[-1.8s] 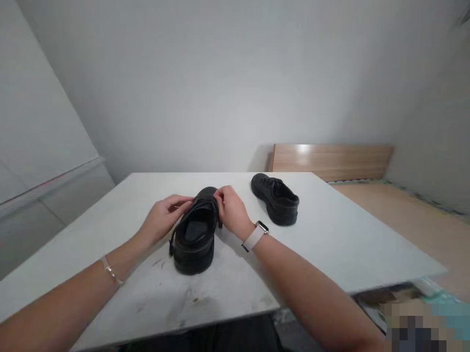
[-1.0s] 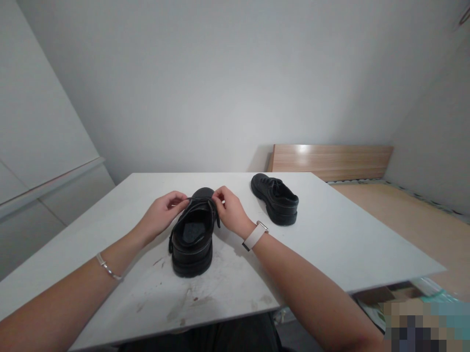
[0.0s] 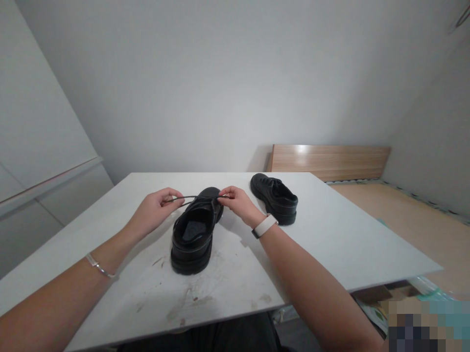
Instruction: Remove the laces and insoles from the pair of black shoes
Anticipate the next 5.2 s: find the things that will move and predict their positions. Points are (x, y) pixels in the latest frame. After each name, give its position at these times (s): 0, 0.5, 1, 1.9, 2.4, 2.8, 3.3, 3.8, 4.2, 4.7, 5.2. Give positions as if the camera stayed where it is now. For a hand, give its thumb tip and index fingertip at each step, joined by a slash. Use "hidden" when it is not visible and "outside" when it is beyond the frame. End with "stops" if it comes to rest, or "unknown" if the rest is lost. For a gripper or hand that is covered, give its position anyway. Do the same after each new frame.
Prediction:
black shoelace: (198, 198) (196, 196) (197, 195) (202, 197) (206, 195) (205, 203) (201, 202) (199, 202) (200, 189) (199, 192) (183, 167)
left hand: (188, 201)/(184, 202) (176, 191)/(173, 199) (171, 180)/(163, 190) (190, 196)/(193, 197) (195, 202)/(199, 198) (160, 180)/(171, 210) (197, 199)/(197, 198) (194, 197)/(194, 200) (183, 195)/(179, 190) (177, 194)/(176, 196) (116, 155)/(94, 159)
right hand: (217, 199)/(220, 196) (217, 203)/(223, 204) (228, 182)/(233, 182) (219, 202)/(220, 200) (227, 184)/(229, 188) (223, 184)/(221, 190) (210, 198)/(208, 202) (209, 195)/(208, 201) (217, 183)/(227, 192) (225, 195)/(225, 196) (278, 158)/(277, 165)

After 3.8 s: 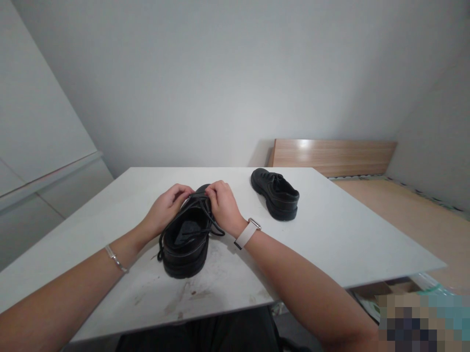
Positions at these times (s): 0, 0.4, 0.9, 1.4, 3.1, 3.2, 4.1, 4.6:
black shoe: (188, 233) (190, 232) (190, 232) (190, 232) hidden (189, 239) (182, 228) (157, 205)
black shoelace: (198, 197) (198, 183) (197, 186) (180, 160) (114, 232) (57, 245) stops
gray insole: (189, 231) (189, 231) (189, 231) (189, 231) hidden hidden hidden (93, 232)
left hand: (192, 192)/(192, 194) (181, 189)/(177, 184) (174, 188)/(173, 190) (107, 146)/(84, 150) (130, 233)/(135, 218) (136, 234)/(142, 215) unknown
right hand: (207, 189)/(206, 196) (216, 177)/(226, 186) (224, 189)/(224, 191) (279, 151)/(278, 158) unknown

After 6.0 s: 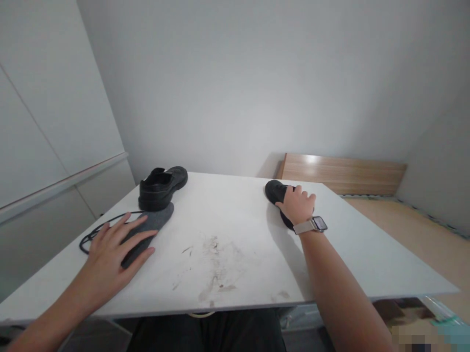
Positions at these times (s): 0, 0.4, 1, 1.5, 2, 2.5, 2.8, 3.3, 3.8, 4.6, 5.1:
black shoe: (283, 198) (273, 198) (229, 211) (227, 219) (226, 222) (220, 227) (223, 229) (218, 230) (212, 230) stops
black shoelace: hidden hidden hidden (227, 198) (225, 202) (225, 202) (223, 203) (220, 202) (219, 203) (220, 197) (217, 204)
left hand: (151, 249)/(155, 236) (171, 227)/(180, 215) (219, 201)/(222, 196) (218, 206)/(222, 201) (222, 205)/(222, 202) (221, 206)/(223, 201) (218, 198)/(217, 202) (220, 208)/(220, 208) (216, 200)/(217, 203) (212, 192)/(213, 197) (215, 203)/(211, 201)
right hand: (278, 199)/(287, 191) (268, 198)/(267, 191) (224, 197)/(216, 191) (235, 204)/(229, 191) (234, 206)/(227, 194) (230, 208)/(227, 197) (229, 208)/(228, 200) (226, 204)/(224, 202) (220, 208)/(218, 201) (252, 181)/(241, 188) (220, 202)/(222, 202)

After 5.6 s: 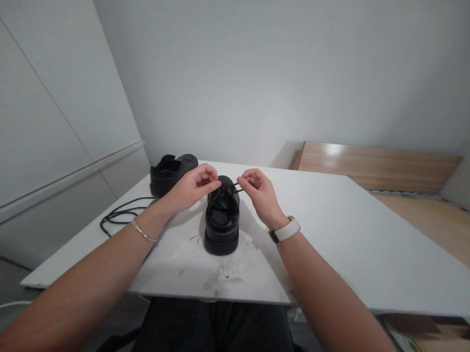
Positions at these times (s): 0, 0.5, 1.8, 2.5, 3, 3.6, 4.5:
left hand: (222, 182)/(216, 180) (216, 176)/(210, 182) (219, 179)/(221, 181) (219, 185)/(214, 187) (218, 182)/(213, 185) (200, 167)/(197, 160) (187, 180)/(203, 194)
right hand: (238, 178)/(243, 178) (240, 181)/(240, 186) (243, 178)/(240, 185) (233, 188)/(232, 189) (238, 177)/(243, 179) (283, 159)/(290, 163) (243, 171)/(242, 179)

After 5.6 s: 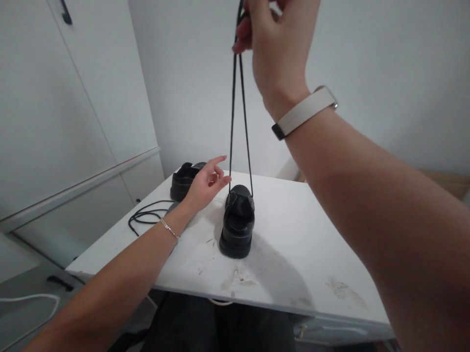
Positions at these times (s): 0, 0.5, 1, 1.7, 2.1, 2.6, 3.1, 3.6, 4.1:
black shoe: (237, 223) (237, 223) (237, 223) (236, 229) (237, 227) (238, 225) (238, 223) (238, 203) (231, 194)
black shoelace: (239, 64) (272, 63) (289, 51) (197, 177) (206, 212) (210, 230) (200, 226) (201, 232) (201, 232)
gray insole: hidden hidden hidden hidden hidden hidden (226, 143) (184, 221) (192, 222)
left hand: (234, 177)/(229, 160) (209, 153)/(214, 162) (258, 163)/(250, 139) (202, 153)/(207, 172) (211, 196)/(210, 203) (221, 247)/(221, 231) (199, 236)/(196, 232) (178, 247)/(170, 249) (196, 261)/(199, 247)
right hand: outside (301, 29)/(310, 6) outside (238, 218)/(239, 214) unknown

